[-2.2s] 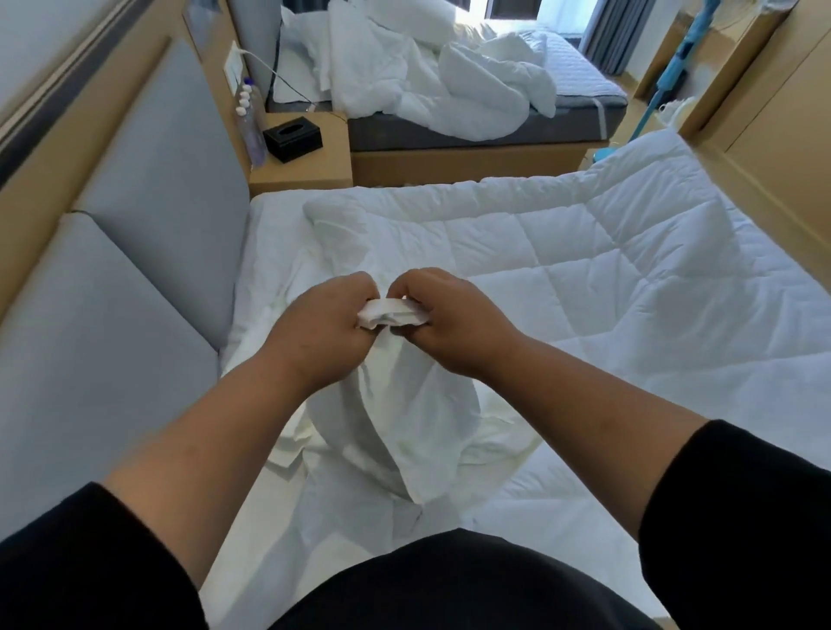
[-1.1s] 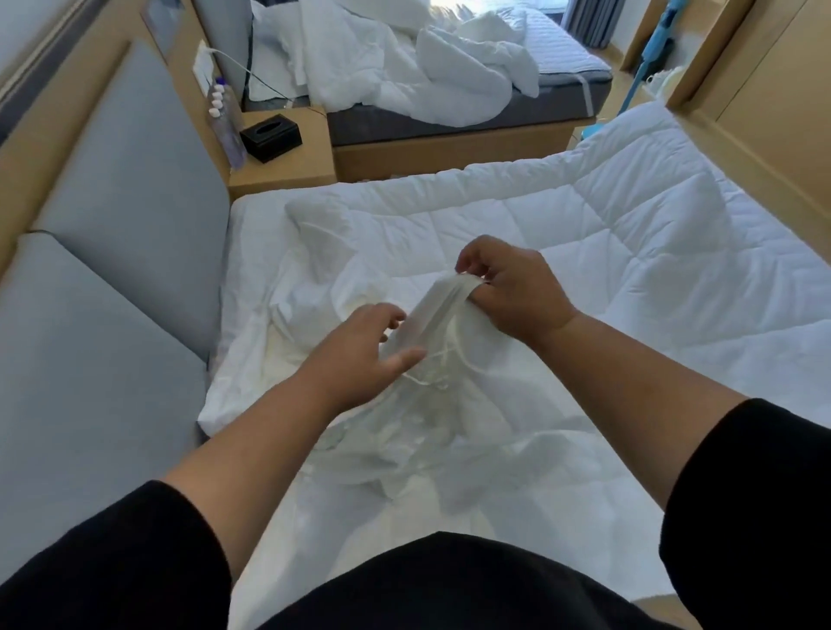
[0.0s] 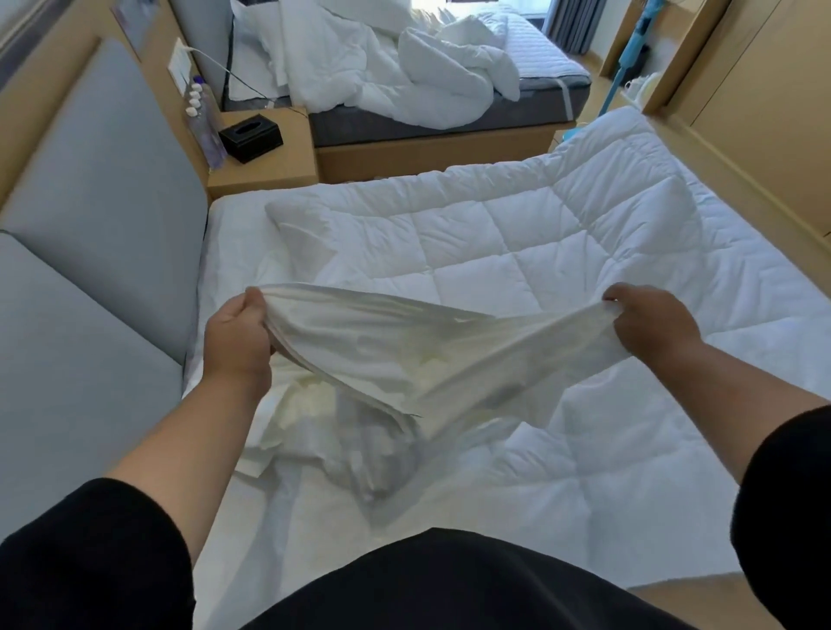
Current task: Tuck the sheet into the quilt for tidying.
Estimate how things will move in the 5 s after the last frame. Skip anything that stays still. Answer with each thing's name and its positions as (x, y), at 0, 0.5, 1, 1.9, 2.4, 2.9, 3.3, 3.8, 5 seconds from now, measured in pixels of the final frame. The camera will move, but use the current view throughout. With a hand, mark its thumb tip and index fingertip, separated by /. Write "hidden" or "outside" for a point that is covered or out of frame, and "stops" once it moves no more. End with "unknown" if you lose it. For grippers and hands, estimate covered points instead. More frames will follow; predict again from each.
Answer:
white sheet: (390, 377) (400, 374) (429, 380) (498, 363) (520, 354) (579, 367) (553, 356) (573, 357) (554, 384)
left hand: (252, 288)/(272, 305) (406, 430)/(428, 424) (509, 403)/(485, 378) (406, 338)/(411, 344) (522, 340)/(534, 343) (459, 372)/(471, 379) (573, 410)/(593, 402) (552, 329)/(511, 326) (412, 324)/(397, 370)
right hand: (630, 320)/(607, 304) (478, 469)/(458, 461) (536, 393)/(537, 383) (631, 326)/(645, 328) (538, 390)/(527, 381) (773, 355)/(777, 357) (562, 335)/(554, 363) (553, 413)/(521, 417) (707, 364)/(698, 361)

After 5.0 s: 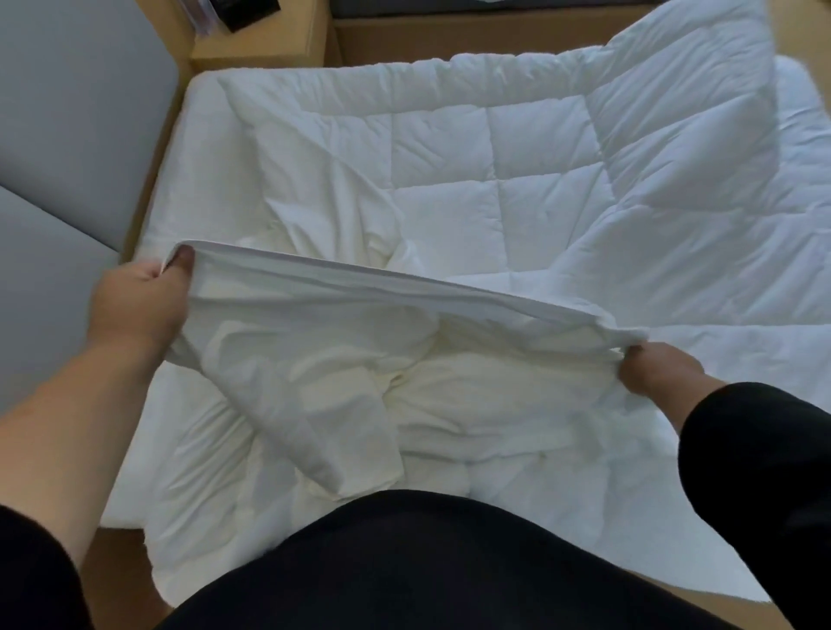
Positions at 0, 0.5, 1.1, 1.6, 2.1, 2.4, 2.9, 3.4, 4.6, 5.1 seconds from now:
white sheet: (383, 351) (401, 295) (456, 343) (420, 323) (434, 342) (425, 363) (422, 334) (437, 360) (462, 362) (464, 360)
left hand: (185, 250)/(174, 300) (459, 376)/(456, 305) (479, 202)/(475, 212) (288, 260)/(265, 261) (179, 349)/(173, 350) (322, 366)/(298, 323) (366, 341)/(336, 285) (378, 365)/(373, 371) unknown
right hand: (634, 363)/(634, 356) (536, 380)/(527, 383) (528, 355)/(512, 361) (586, 319)/(600, 299) (667, 352)/(717, 328) (508, 336)/(530, 300) (489, 189)/(501, 212) (454, 296)/(477, 250) (793, 337)/outside (510, 357)/(501, 350)

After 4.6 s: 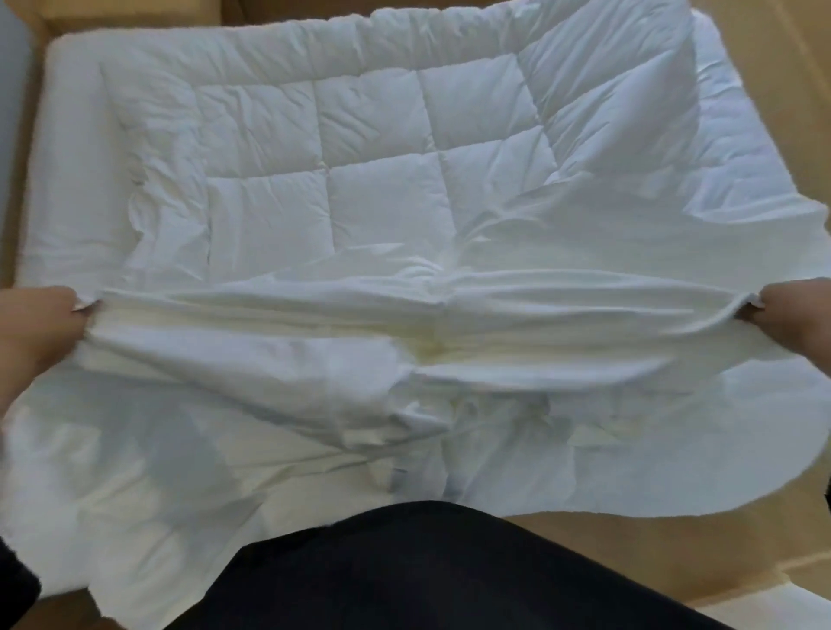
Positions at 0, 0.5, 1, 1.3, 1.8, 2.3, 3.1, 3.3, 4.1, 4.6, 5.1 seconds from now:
white sheet: (428, 357) (429, 356) (417, 375) (434, 371) (426, 376) (209, 262) (143, 300) (152, 316) outside outside outside
right hand: (733, 296)/(777, 322) (476, 344)/(466, 338) (578, 346)/(624, 352) (565, 372)/(587, 327) (529, 375)/(545, 383) (69, 33)/(98, 17) (198, 385)/(257, 364) (223, 392)/(256, 398) outside unknown

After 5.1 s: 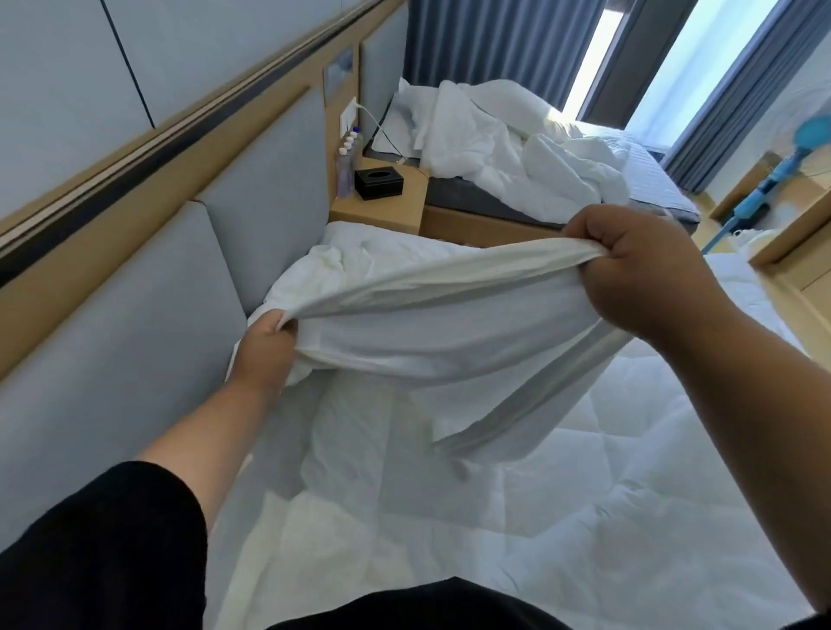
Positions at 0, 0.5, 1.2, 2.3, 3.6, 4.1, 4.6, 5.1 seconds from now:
white sheet: (435, 331) (429, 323) (446, 354) (350, 417) (413, 397) (419, 404) (363, 406) (375, 390)
left hand: (291, 322)/(304, 332) (194, 288)/(202, 287) (242, 294)/(244, 302) (240, 432)/(245, 435) (259, 383)/(243, 360) (345, 450)/(346, 449) (188, 424)/(180, 387) (320, 433)/(338, 447)
right hand: (591, 252)/(558, 244) (600, 218)/(597, 238) (594, 266)/(616, 262) (369, 543)/(392, 517) (493, 431)/(499, 449) (437, 455)/(427, 458) (498, 409)/(484, 389) (379, 455)/(382, 457)

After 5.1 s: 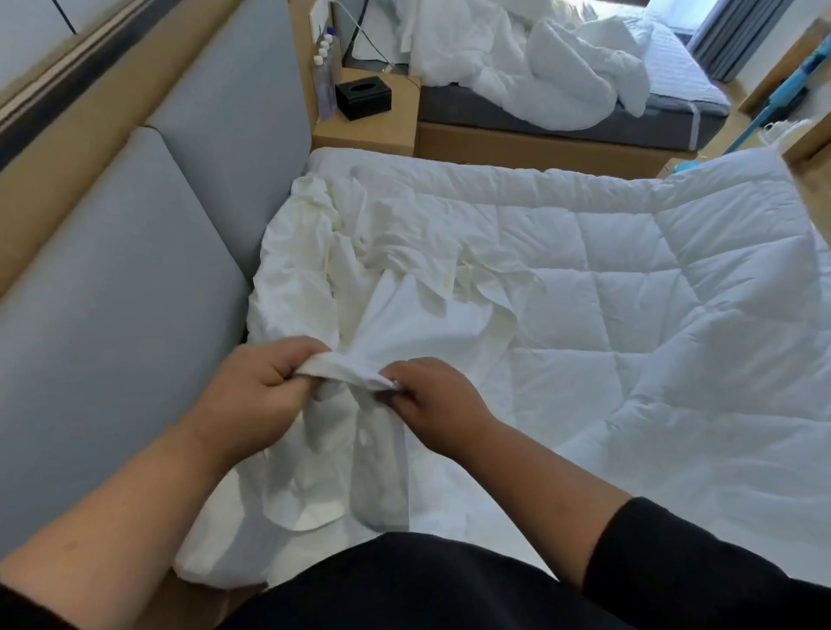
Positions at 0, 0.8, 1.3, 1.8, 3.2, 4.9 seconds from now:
white sheet: (370, 325) (317, 344) (360, 338) (366, 374) (334, 396) (351, 414)
left hand: (314, 374)/(333, 387) (286, 350)/(305, 332) (197, 409)/(214, 374) (142, 567)/(139, 539) (246, 565)/(281, 595) (420, 514)/(413, 501)
right hand: (382, 391)/(385, 393) (322, 311)/(332, 337) (422, 381)/(411, 405) (425, 384)/(431, 384) (351, 359)/(333, 366) (331, 389)/(341, 371)

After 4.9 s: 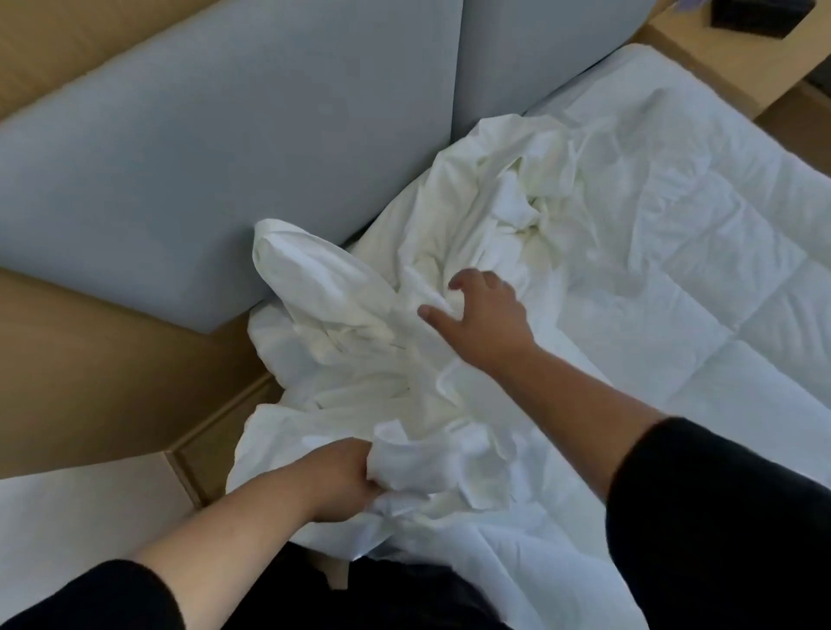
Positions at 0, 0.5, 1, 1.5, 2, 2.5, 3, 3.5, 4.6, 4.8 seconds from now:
white sheet: (422, 344) (466, 349) (602, 348) (518, 382) (451, 459) (421, 459) (436, 429) (456, 421) (492, 419) (481, 441)
left hand: (399, 489)/(406, 470) (370, 420)/(381, 412) (519, 415)/(551, 385) (267, 394)/(284, 388) (194, 424)/(184, 422) (128, 488)/(137, 452) (113, 480)/(94, 473) (146, 471)/(104, 518) (248, 531)/(197, 511) (191, 434)/(180, 461)
right hand: (421, 307)/(446, 298) (624, 363)/(630, 331) (720, 383)/(751, 325) (657, 361)/(651, 342) (264, 485)/(276, 394) (60, 531)/(82, 534) (291, 369)/(297, 371) (321, 433)/(338, 429) (358, 420)/(358, 426) (247, 500)/(278, 462)

